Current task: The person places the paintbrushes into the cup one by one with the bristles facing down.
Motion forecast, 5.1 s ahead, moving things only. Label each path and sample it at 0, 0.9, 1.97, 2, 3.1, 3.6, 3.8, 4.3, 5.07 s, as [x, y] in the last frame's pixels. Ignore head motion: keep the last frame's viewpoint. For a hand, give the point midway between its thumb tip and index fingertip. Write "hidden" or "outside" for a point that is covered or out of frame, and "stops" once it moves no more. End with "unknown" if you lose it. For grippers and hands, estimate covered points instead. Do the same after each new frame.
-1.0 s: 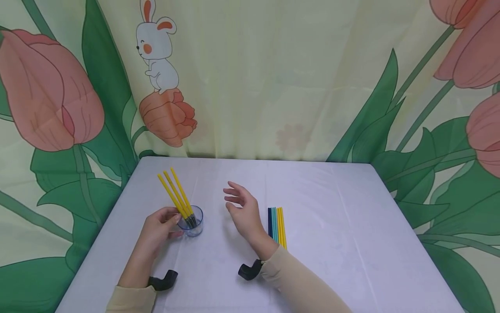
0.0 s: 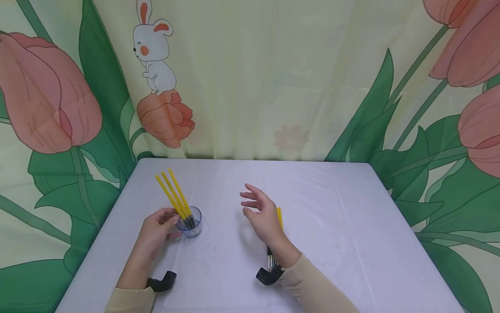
yellow paintbrush: [281, 222] [281, 222] [281, 222] [281, 222] [281, 222] [281, 222] [281, 222] [281, 222] [284, 242]
right hand: [246, 197] [271, 200] [289, 207] [289, 207] [293, 219] [289, 222] stops

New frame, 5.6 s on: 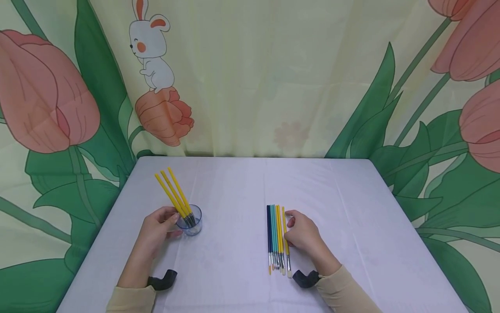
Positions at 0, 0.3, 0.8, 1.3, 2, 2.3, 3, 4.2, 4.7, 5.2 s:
yellow paintbrush: [287, 241] [287, 241] [287, 241] [288, 237] [283, 231] [280, 227] [268, 214] [228, 199] [216, 191] [205, 187]
right hand: [290, 226] [289, 226] [289, 226] [290, 222] [286, 216] [283, 212] [272, 198] [231, 185] [220, 178] [209, 175]

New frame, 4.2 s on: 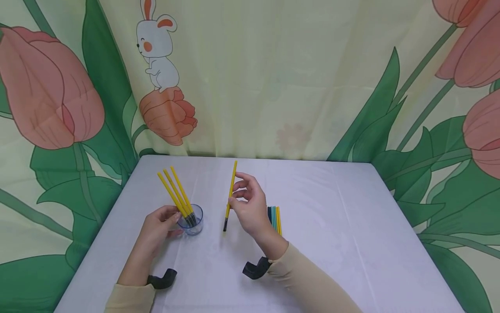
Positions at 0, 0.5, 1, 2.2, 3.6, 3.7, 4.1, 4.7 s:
yellow paintbrush: [230, 200] [218, 191] [207, 187] [191, 196] stops
right hand: [233, 185] [222, 178] [212, 175] [198, 190] [227, 192] [229, 193] [240, 194] [257, 197]

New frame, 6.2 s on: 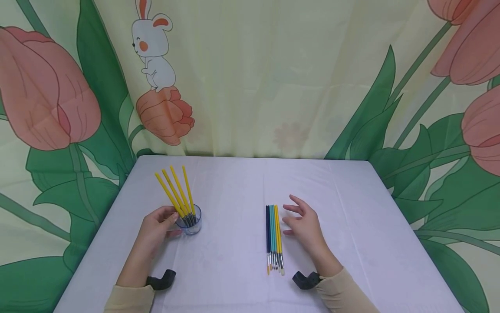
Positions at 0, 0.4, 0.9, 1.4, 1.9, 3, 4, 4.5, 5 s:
yellow paintbrush: [280, 240] [280, 240] [280, 240] [280, 240] [283, 240] [285, 238] [276, 226] [267, 218] [257, 210]
right hand: [289, 206] [289, 213] [284, 221] [284, 223] [287, 223] [286, 221] [281, 211] [272, 201] [264, 193]

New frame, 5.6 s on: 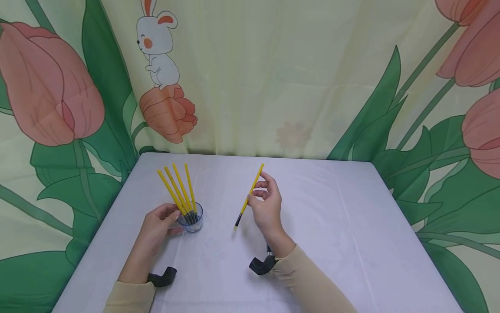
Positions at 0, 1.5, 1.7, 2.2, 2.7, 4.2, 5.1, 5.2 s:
yellow paintbrush: [248, 198] [212, 185] [209, 185] [203, 193] [197, 195] stops
right hand: [257, 184] [219, 170] [216, 170] [207, 178] [199, 184] [229, 189] [262, 202] [265, 203]

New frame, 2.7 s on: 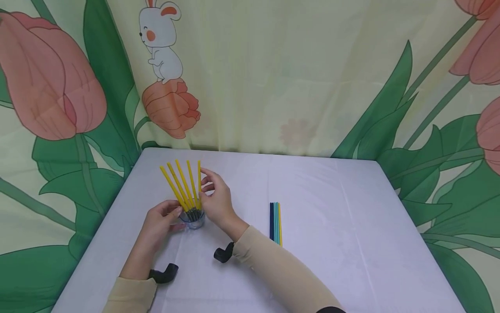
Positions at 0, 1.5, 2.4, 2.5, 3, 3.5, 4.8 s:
thin yellow paintbrush: [280, 228] [280, 228] [280, 228] [280, 228] [280, 228] [280, 228] [285, 238]
right hand: [201, 181] [232, 186] [265, 200] [268, 201] [283, 205] [290, 209] [285, 222]

